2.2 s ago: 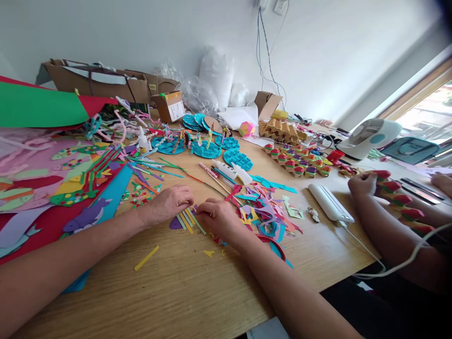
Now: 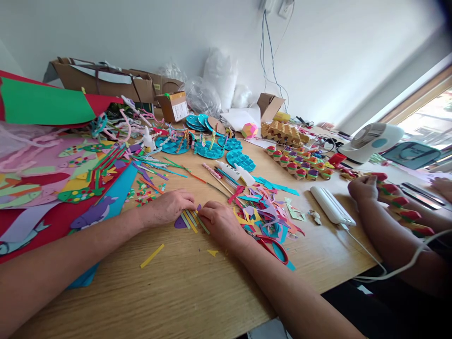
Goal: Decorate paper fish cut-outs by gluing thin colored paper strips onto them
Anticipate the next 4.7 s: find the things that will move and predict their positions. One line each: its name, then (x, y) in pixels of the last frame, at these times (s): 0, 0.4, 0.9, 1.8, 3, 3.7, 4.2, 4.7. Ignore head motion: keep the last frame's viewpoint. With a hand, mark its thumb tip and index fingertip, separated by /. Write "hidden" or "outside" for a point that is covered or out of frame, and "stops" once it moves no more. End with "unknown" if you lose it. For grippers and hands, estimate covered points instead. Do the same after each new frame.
left hand: (188, 206)/(197, 214) (190, 208)/(196, 215) (190, 204)/(199, 213) (189, 204)/(199, 212) (188, 210)/(196, 214) (192, 208)/(203, 215) (187, 192)/(196, 197) (182, 226)/(186, 226)
right hand: (201, 215)/(196, 219) (200, 216)/(197, 220) (201, 212)/(195, 212) (203, 215)/(196, 216) (201, 218)/(198, 223) (204, 216)/(197, 220) (209, 206)/(201, 208) (211, 204)/(209, 207)

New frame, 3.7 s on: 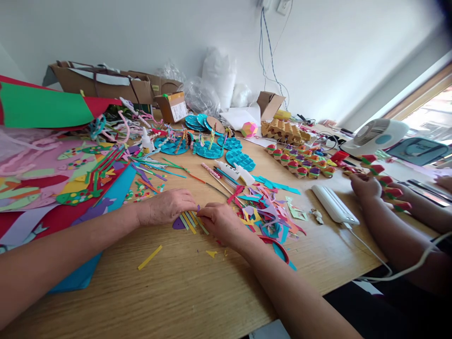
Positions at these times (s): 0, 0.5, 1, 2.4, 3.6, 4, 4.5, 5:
left hand: (190, 209)/(201, 216) (185, 193)/(194, 197) (178, 227)/(181, 227) (183, 281)/(206, 286) (168, 219)/(174, 208) (172, 223)/(174, 220) stops
right hand: (202, 217)/(196, 221) (207, 206)/(199, 209) (208, 204)/(207, 207) (203, 206)/(197, 207) (203, 209)/(197, 209) (204, 214)/(200, 214) (205, 214)/(201, 215) (207, 219)/(201, 217)

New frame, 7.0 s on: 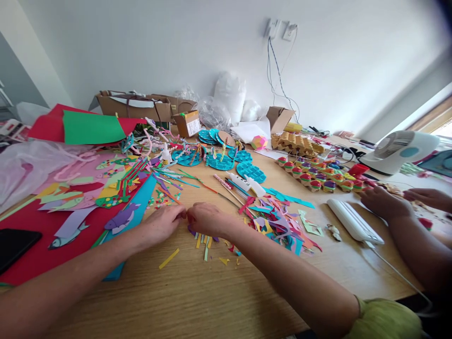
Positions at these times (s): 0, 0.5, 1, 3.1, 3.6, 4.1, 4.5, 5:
purple paper fish with stripes: (203, 237) (204, 238) (203, 235) (199, 171) stops
left hand: (179, 218)/(185, 222) (187, 225)/(190, 225) (188, 224)/(192, 224) (172, 160)/(172, 164) (118, 158)/(127, 156) (120, 200)/(123, 200) (119, 226)/(122, 216) (122, 215)/(122, 211)
right hand: (192, 228)/(191, 226) (195, 224)/(193, 225) (197, 219)/(195, 221) unknown

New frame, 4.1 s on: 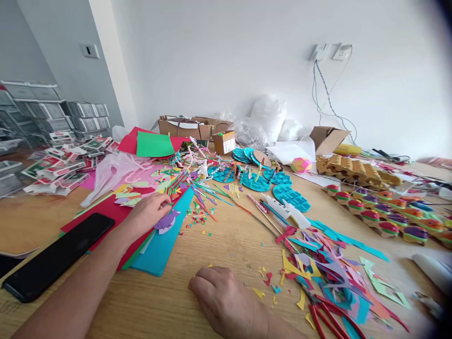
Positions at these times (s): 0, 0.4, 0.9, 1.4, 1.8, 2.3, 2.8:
left hand: (169, 205)/(170, 206) (164, 228)/(166, 220) (168, 219)/(167, 215) (167, 225)/(163, 224) (169, 222)/(164, 227) (131, 186)/(132, 184) (132, 174)/(132, 172)

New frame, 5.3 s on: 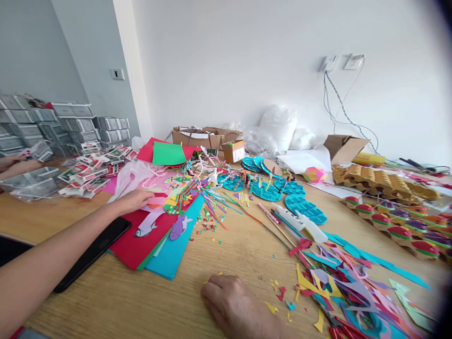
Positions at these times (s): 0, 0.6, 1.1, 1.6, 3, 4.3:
pink paper fish: hidden (149, 186) (150, 186) (150, 185) (208, 248) (212, 231)
pink paper fish: hidden hidden hidden hidden (216, 238) (235, 233)
right hand: (208, 299)/(210, 308) (209, 297)/(211, 306) (209, 297)/(211, 306) (209, 298)/(211, 307) (225, 258)/(214, 252) (234, 242)/(234, 242)

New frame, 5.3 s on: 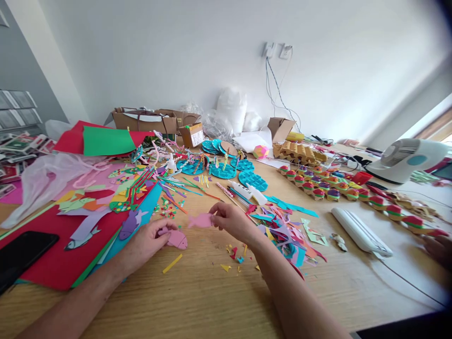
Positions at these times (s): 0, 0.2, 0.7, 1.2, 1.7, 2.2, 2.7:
pink paper fish: (175, 239) (174, 242) (173, 243) (173, 243) (172, 238) (151, 215) (92, 186)
pink paper fish: (202, 221) (203, 228) (204, 232) stops
left hand: (173, 234)/(178, 231) (170, 235)/(176, 234) (168, 234)/(174, 235) (167, 234)/(174, 236) (169, 229)/(172, 228) (144, 210)/(147, 205) (83, 183)/(86, 181)

